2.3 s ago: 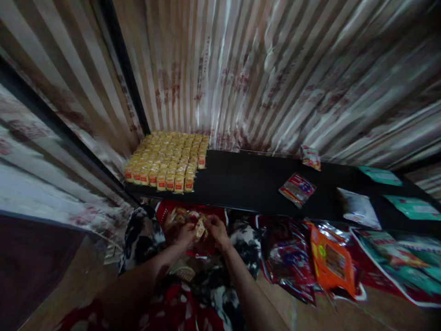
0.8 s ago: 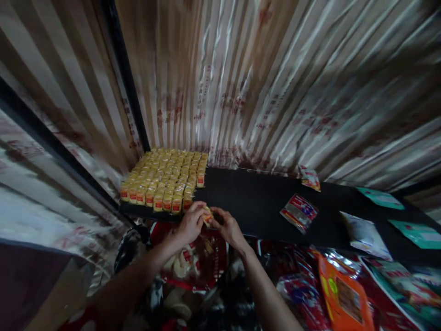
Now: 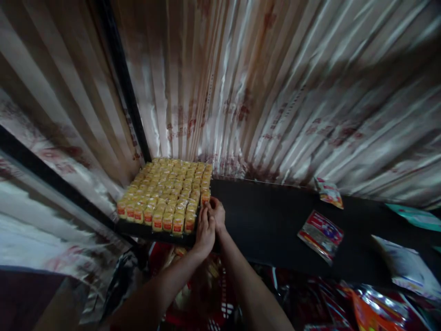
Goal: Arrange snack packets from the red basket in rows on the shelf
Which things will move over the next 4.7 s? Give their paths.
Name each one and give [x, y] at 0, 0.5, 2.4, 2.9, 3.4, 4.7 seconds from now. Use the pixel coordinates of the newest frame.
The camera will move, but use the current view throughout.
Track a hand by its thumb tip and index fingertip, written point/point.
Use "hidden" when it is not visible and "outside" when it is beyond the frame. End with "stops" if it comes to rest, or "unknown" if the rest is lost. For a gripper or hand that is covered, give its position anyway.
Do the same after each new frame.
small yellow snack packet with red label: hidden hidden hidden [209, 268] [202, 264] [208, 216]

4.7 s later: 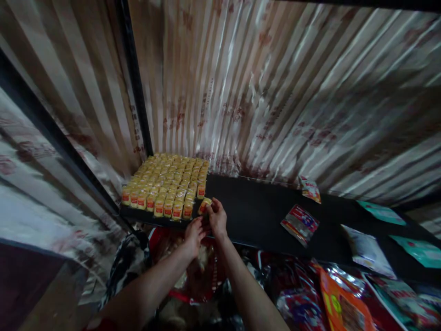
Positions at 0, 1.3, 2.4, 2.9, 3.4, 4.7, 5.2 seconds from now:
small yellow snack packet with red label: [205, 206] [200, 197] stops
small yellow snack packet with red label: hidden hidden hidden hidden [193, 263] [194, 257] [203, 211]
right hand: [208, 204]/[211, 199] [203, 196]/[204, 194] [197, 274]/[198, 273] [196, 258]/[198, 258] [200, 253]/[201, 255] [198, 269]/[196, 256] [205, 218]/[205, 211]

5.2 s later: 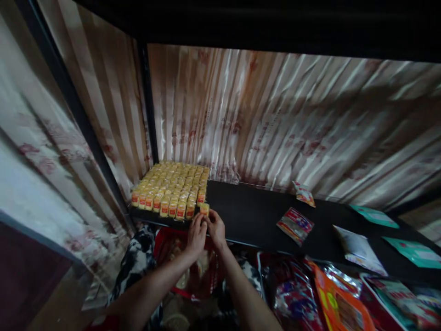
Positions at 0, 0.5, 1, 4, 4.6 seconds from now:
small yellow snack packet with red label: [204, 211] [202, 200] stops
small yellow snack packet with red label: hidden hidden hidden [190, 248] [203, 222]
left hand: [203, 223]/[204, 215] [204, 213]/[204, 206] [204, 213]/[204, 207] [186, 251]/[187, 243] [198, 226]/[201, 213]
right hand: [206, 216]/[206, 211] [204, 207]/[204, 202] [203, 206]/[204, 199] [195, 251]/[197, 246] [204, 228]/[205, 221]

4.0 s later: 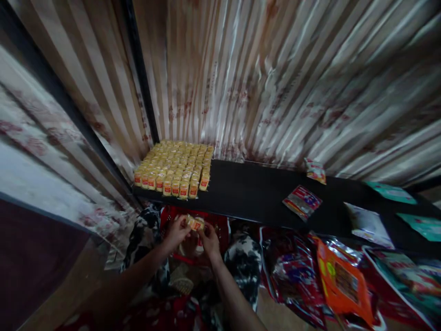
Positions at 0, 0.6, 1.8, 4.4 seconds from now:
small yellow snack packet with red label: [195, 223] [207, 200] [204, 186] [203, 187]
left hand: [191, 227]/[191, 220] [202, 205]/[204, 192] [204, 206]/[205, 192] [188, 226]/[189, 223]
right hand: [200, 227]/[202, 222] [208, 207]/[209, 199] [211, 183]/[210, 181] [189, 228]/[189, 226]

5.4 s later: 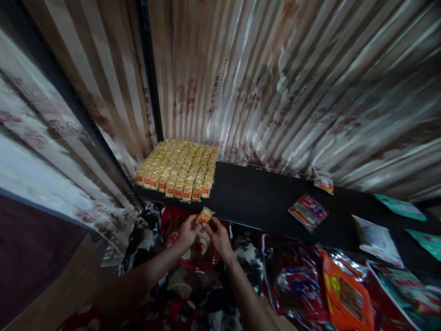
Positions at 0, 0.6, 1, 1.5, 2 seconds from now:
small yellow snack packet with red label: [204, 217] [207, 195] [205, 194] stops
left hand: [201, 225]/[201, 219] [202, 211]/[205, 204] [202, 208]/[206, 201] stops
right hand: [204, 224]/[203, 220] [210, 199]/[210, 195] [209, 198]/[210, 195] [214, 195]/[214, 192] [215, 188]/[216, 183]

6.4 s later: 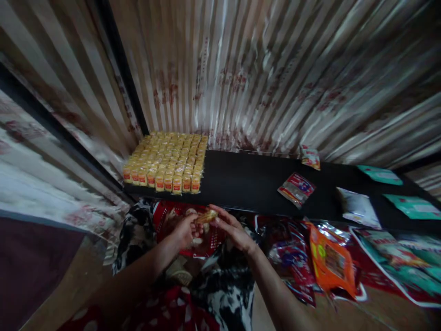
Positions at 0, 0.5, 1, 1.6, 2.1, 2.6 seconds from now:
small yellow snack packet with red label: [206, 217] [220, 203] [227, 188] [195, 188] [187, 186] [187, 187]
left hand: [198, 214]/[201, 217] [213, 206]/[214, 210] unknown
right hand: [216, 219]/[210, 207] [224, 206]/[222, 202] [226, 192]/[225, 190] [198, 193]/[198, 188] [191, 192]/[192, 190] [197, 191]/[197, 189]

